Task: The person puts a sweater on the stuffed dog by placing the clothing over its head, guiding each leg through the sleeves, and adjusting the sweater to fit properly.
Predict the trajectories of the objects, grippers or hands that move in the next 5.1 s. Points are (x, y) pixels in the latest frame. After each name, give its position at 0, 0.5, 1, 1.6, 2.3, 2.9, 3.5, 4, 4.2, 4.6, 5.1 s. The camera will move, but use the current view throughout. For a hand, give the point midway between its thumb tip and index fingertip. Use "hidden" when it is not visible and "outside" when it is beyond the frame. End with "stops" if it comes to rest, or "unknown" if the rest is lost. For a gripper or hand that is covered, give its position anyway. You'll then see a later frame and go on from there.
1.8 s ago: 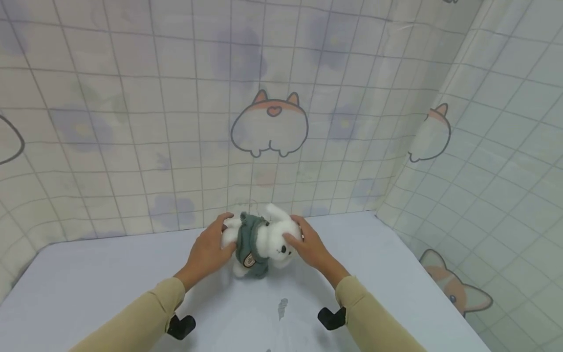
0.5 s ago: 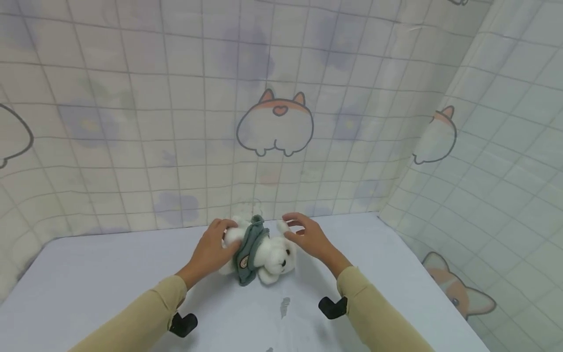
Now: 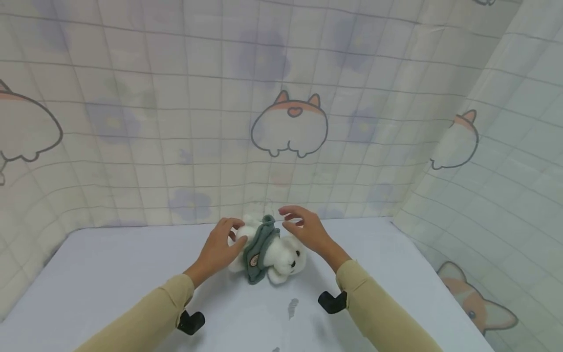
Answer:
right hand: (281, 215) (270, 211) (266, 216) (268, 226) (267, 228) (264, 229) (261, 229) stops

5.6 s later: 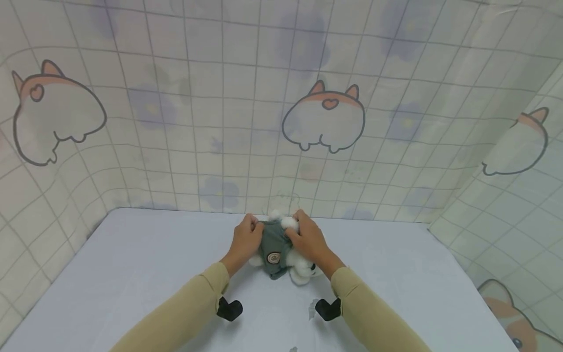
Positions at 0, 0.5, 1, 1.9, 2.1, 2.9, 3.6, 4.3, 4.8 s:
white stuffed dog: (288, 249) (287, 249) (287, 249) (287, 249) (288, 248) (291, 237) (295, 244) (298, 261) (304, 267)
small green sweater: (274, 248) (275, 249) (276, 249) (277, 248) (278, 248) (280, 233) (290, 239) (303, 249) (315, 256)
left hand: (260, 224) (261, 230) (262, 230) (259, 248) (261, 252) (264, 236) (269, 223) (279, 230) (289, 234)
right hand: (290, 225) (291, 222) (290, 222) (296, 242) (300, 247) (305, 235) (316, 218) (320, 226) (316, 231)

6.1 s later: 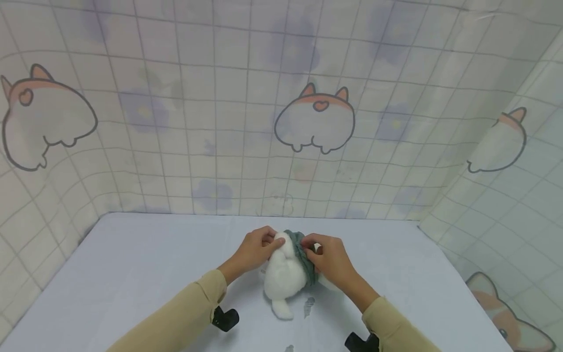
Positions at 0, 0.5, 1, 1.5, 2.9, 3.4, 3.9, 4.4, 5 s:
white stuffed dog: (293, 269) (292, 269) (292, 270) (294, 269) (291, 271) (300, 264) (293, 232) (290, 236) (280, 228)
small green sweater: (304, 256) (301, 256) (300, 254) (299, 253) (294, 259) (303, 253) (291, 228) (294, 247) (278, 248)
left hand: (282, 238) (280, 242) (281, 240) (290, 237) (276, 244) (274, 250) (269, 231) (282, 238) (265, 228)
right hand: (300, 246) (298, 245) (295, 242) (295, 240) (296, 242) (306, 226) (314, 226) (306, 235) (292, 233)

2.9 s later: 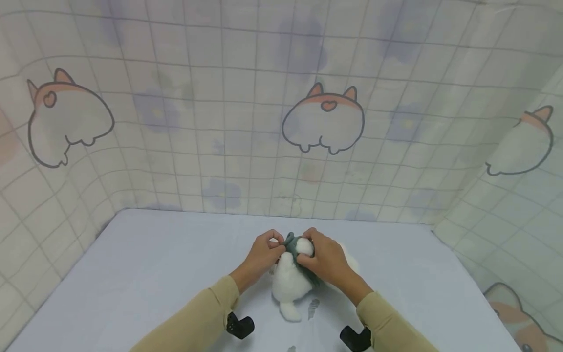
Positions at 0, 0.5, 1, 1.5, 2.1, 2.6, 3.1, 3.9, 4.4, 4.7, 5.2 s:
white stuffed dog: (296, 272) (305, 265) (299, 233) (295, 236) (286, 228) (281, 241) (282, 249) (281, 254) (280, 256) (279, 231) (279, 234)
small green sweater: (299, 260) (308, 254) (297, 229) (300, 248) (284, 248) (279, 263) (277, 274) (258, 263) (257, 265) (279, 250) (279, 231)
left hand: (282, 244) (280, 250) (275, 231) (288, 238) (271, 228) (270, 255) (271, 259) (264, 260) (259, 261) (262, 248) (261, 224)
right hand: (301, 243) (312, 227) (320, 227) (311, 236) (299, 234) (295, 258) (296, 259) (300, 265) (303, 261) (299, 246) (296, 226)

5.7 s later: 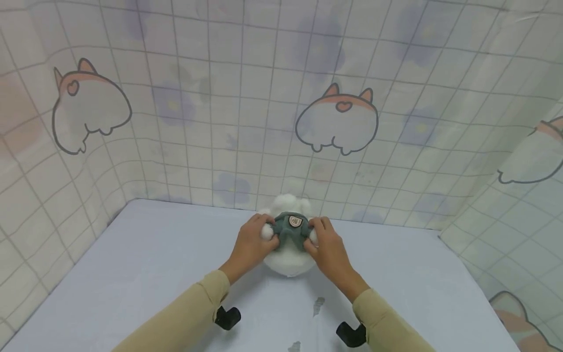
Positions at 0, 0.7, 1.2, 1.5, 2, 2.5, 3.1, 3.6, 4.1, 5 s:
white stuffed dog: (289, 237) (296, 249) (295, 249) (296, 250) (291, 251) (289, 250) (283, 250) (298, 231) (294, 229) (291, 227)
small green sweater: (291, 231) (295, 239) (294, 241) (296, 242) (288, 243) (283, 241) (278, 236) (293, 230) stops
left hand: (276, 229) (278, 238) (283, 234) (288, 241) (285, 225) (279, 223) (282, 233) (287, 226) (278, 221) (280, 234)
right hand: (306, 230) (308, 237) (305, 234) (303, 239) (300, 237) (306, 224) (290, 239) (301, 224) (295, 231) (299, 234)

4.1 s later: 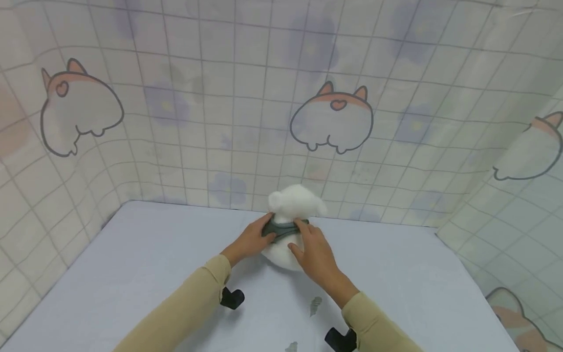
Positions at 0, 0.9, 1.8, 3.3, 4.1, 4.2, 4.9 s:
small green sweater: (283, 230) (285, 228) (285, 238) (286, 239) (284, 238) stops
left hand: (274, 221) (276, 234) (272, 249) (267, 247) (264, 227) (264, 227) (268, 229)
right hand: (291, 231) (295, 234) (303, 254) (303, 241) (297, 234) stops

